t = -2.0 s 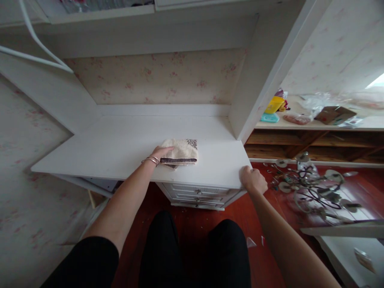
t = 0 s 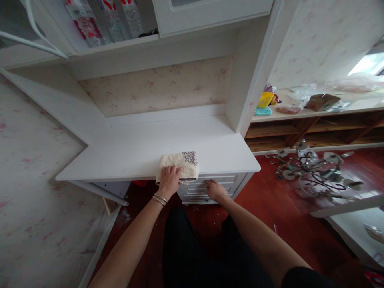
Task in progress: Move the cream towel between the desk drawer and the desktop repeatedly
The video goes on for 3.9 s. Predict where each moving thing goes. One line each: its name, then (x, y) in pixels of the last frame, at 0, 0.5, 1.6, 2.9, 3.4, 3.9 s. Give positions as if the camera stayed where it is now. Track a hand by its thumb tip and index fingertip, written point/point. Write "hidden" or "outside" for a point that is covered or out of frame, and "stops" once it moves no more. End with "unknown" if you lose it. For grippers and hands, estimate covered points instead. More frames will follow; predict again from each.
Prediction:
cream towel with dark pattern: (178, 166) (179, 165) (179, 166) (198, 185) (203, 185) (225, 185)
white-fronted wooden desk drawer: (208, 181) (213, 183) (216, 213) (218, 220) stops
left hand: (176, 178)/(183, 169) (176, 176)/(183, 167) (178, 174)/(184, 164) (195, 195)/(200, 187) (203, 194)/(209, 183) (232, 196)/(236, 184)
right hand: (209, 186)/(205, 182) (208, 189)/(207, 192) (217, 245)/(215, 253) (222, 264)/(217, 268) (223, 267)/(215, 262) (224, 269)/(215, 262)

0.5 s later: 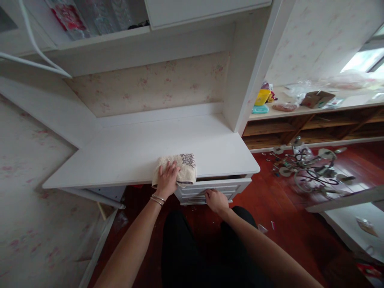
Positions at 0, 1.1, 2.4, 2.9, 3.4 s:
cream towel with dark pattern: (176, 169) (175, 170) (196, 188) (201, 187) (224, 186)
white-fronted wooden desk drawer: (211, 186) (215, 217) (217, 225) stops
left hand: (173, 180)/(180, 170) (175, 178)/(181, 167) (193, 199)/(198, 190) (201, 197)/(207, 185) (231, 199)/(235, 185)
right hand: (207, 193)/(206, 196) (217, 252)/(215, 261) (222, 273)/(217, 276) (223, 276)/(216, 270) (225, 278)/(216, 270)

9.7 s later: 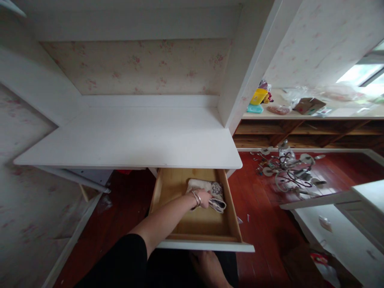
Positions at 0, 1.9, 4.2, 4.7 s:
cream towel with dark pattern: (207, 194) (203, 175) (160, 209) (165, 182)
left hand: (207, 209)/(211, 204) (209, 179)/(210, 172) (154, 212)/(155, 215) (165, 183)/(166, 186)

